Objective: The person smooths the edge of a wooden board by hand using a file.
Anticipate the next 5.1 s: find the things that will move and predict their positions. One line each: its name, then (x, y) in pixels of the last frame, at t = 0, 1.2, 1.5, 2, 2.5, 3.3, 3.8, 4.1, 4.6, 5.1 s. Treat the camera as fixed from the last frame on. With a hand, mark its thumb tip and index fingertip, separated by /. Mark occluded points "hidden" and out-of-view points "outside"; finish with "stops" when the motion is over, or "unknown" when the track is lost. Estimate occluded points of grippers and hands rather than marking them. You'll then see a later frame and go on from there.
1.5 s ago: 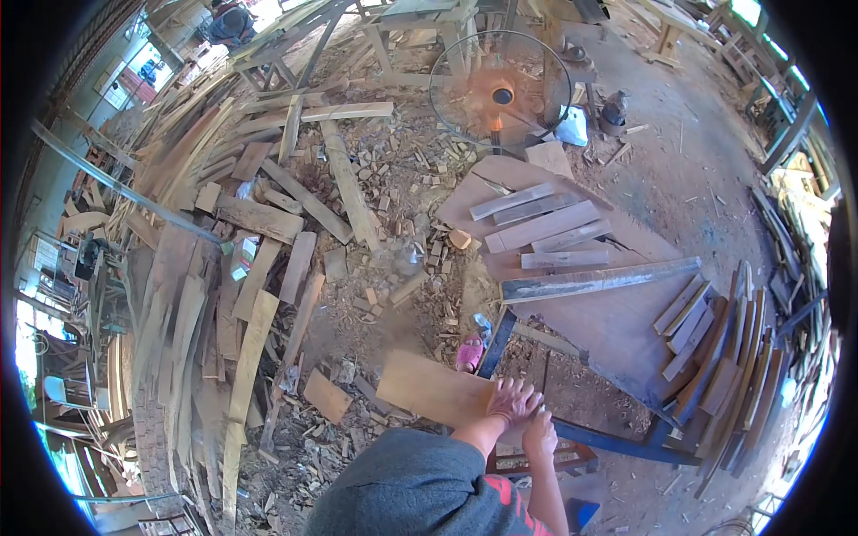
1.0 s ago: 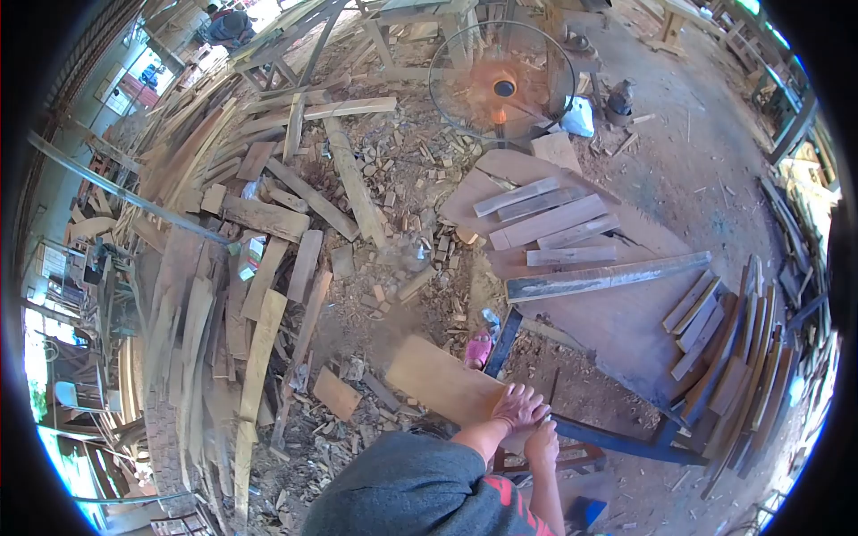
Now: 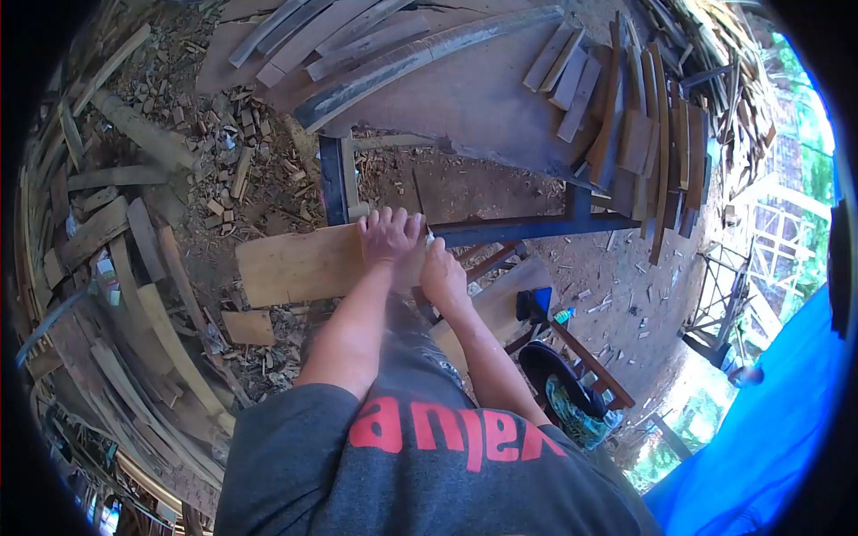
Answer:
left hand: (416, 217)/(402, 221) (411, 213)/(398, 214) (411, 214)/(398, 213) (411, 211)/(398, 213) (410, 209)/(396, 210) stops
right hand: (434, 259)/(437, 254) (431, 265)/(436, 262) (436, 273)/(440, 272) (433, 258)/(437, 253) (435, 263)/(438, 260) (433, 257)/(438, 254) (433, 262)/(438, 259) (430, 249)/(436, 247) (434, 258)/(440, 257) (437, 262)/(441, 261)

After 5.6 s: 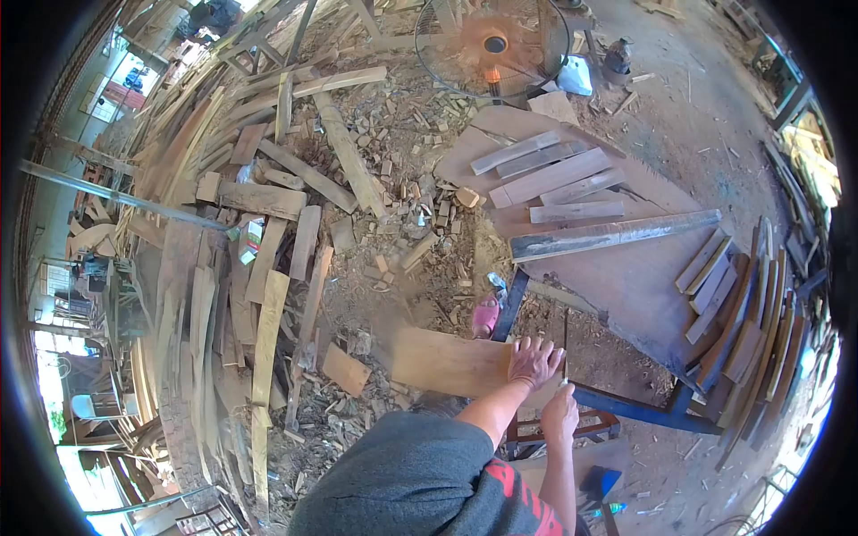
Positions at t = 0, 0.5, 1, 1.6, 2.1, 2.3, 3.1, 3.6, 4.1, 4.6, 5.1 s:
light brown wooden board: (476, 367) (477, 368) (476, 368) (477, 367) (478, 366) (484, 368) (489, 369) (489, 369) (493, 369) stops
right hand: (560, 393)/(564, 394) (562, 390)/(565, 391) (562, 380)/(566, 380) (562, 394)/(565, 394) (561, 391)/(566, 389) (561, 382)/(567, 379) (564, 400)/(568, 396) (560, 417)/(565, 412) (562, 412)/(566, 411) (571, 381)/(575, 377) (571, 395)/(574, 394)

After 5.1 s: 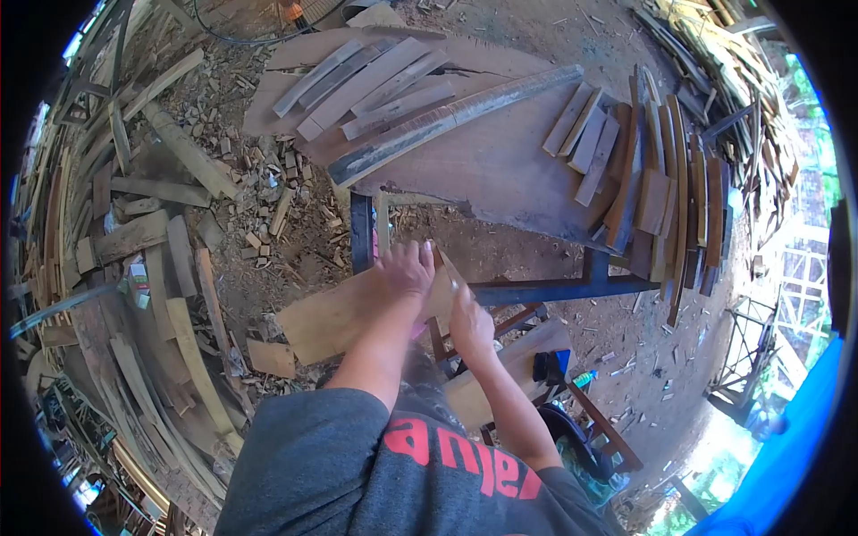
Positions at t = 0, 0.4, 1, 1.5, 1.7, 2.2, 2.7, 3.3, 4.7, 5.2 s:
light brown wooden board: (369, 303) (367, 304) (366, 304) (367, 303) (367, 304) (367, 303) (371, 304) (363, 310) (310, 259) (309, 224)
thin metal file blade with wrapped handle: (444, 263) (444, 260) (442, 255) (436, 245) (445, 261) (441, 252) (480, 341) (507, 368) (486, 235) (467, 158)
left hand: (426, 245)/(415, 252) (426, 246)/(414, 252) (427, 247)/(416, 253) (425, 244)/(413, 249) (425, 245)/(413, 251) (427, 246)/(416, 252) (425, 244)/(414, 250) (450, 283)/(430, 252) (305, 188)/(307, 190) (239, 173)/(256, 162)
right hand: (459, 304)/(463, 302) (459, 304)/(463, 300) (455, 296)/(460, 295) (453, 287)/(456, 280) (462, 312)/(466, 305) (457, 292)/(460, 286) (491, 388)/(496, 390) (491, 412)/(498, 412) (463, 305)/(466, 312) (441, 234)/(439, 237)

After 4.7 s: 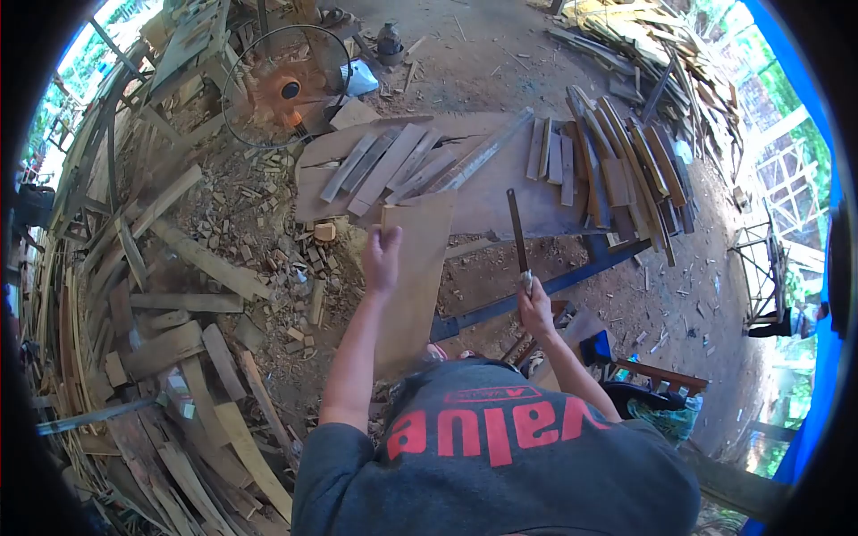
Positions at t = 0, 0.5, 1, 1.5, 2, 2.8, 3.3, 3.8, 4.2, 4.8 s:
light brown wooden board: (410, 281) (418, 244) (486, 251) (485, 297) (472, 303) (478, 286) (474, 291) (476, 285) stops
thin metal file blade with wrapped handle: (517, 234) (492, 189) (504, 169) (463, 233) (429, 282) (440, 299) (418, 309) stops
left hand: (399, 230)/(395, 235) (361, 220)/(366, 214) (397, 256)/(400, 254) (411, 325)/(407, 329) (395, 317)/(403, 326) (404, 307)/(412, 313) (407, 307)/(417, 314) (403, 300)/(414, 309) (405, 298)/(414, 309) (408, 295)/(416, 301)
right hand: (520, 286)/(523, 291) (492, 239)/(490, 244) (524, 214)/(531, 214) (502, 257)/(501, 247) (464, 313)/(469, 311) (468, 335)/(474, 331) (452, 341)/(457, 336) (450, 340)/(455, 336) (445, 339)/(450, 334) (444, 334)/(447, 332)

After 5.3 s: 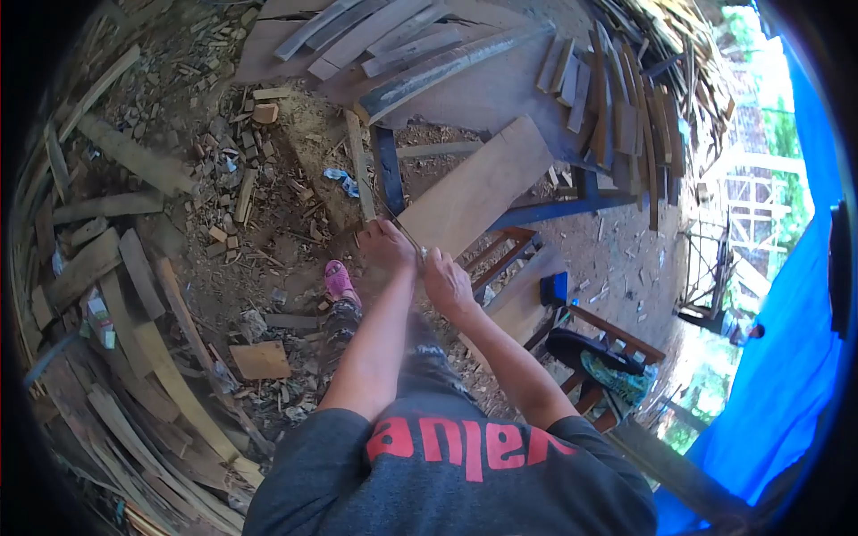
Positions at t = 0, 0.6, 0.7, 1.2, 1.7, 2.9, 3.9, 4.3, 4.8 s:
thin metal file blade with wrapped handle: (404, 230) (400, 226) (410, 236) (394, 219) (388, 213) (399, 226) (409, 232) (416, 238) (410, 233)
right hand: (430, 269)/(435, 264) (432, 267)/(436, 262) (443, 274)/(445, 269) (435, 266)/(438, 261) (426, 257)/(429, 250) (443, 268)/(448, 264) (448, 272)/(452, 268) (453, 278)/(458, 272) (446, 270)/(449, 263)

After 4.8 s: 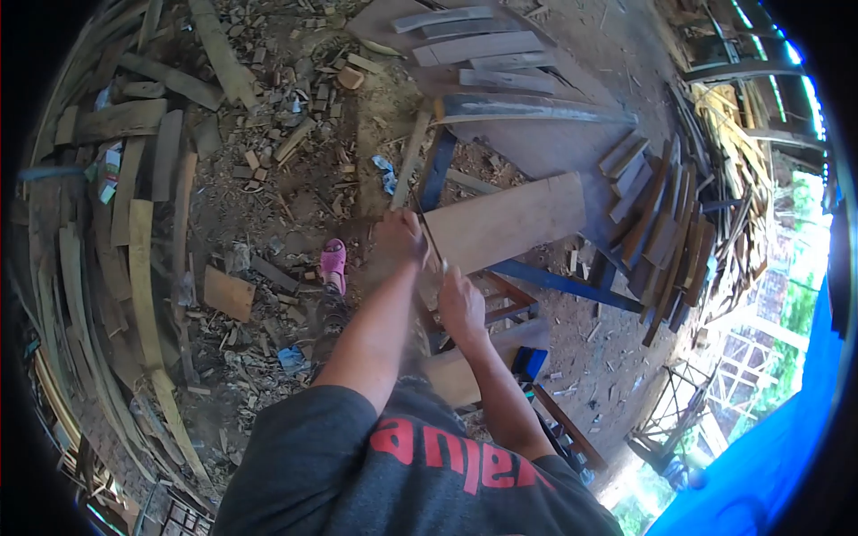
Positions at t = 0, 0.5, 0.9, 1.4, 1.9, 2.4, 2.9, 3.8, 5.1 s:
thin metal file blade with wrapped handle: (429, 234) (414, 201) (416, 204) (423, 218) (432, 237) (433, 245) (440, 246) (415, 203) (424, 216)
right hand: (446, 284)/(450, 280) (434, 255)/(441, 256) (434, 255)/(443, 255) (440, 268)/(448, 268) (450, 289)/(457, 290) (450, 296)/(455, 293) (459, 293)/(465, 292) (433, 259)/(441, 248) (444, 271)/(450, 267)

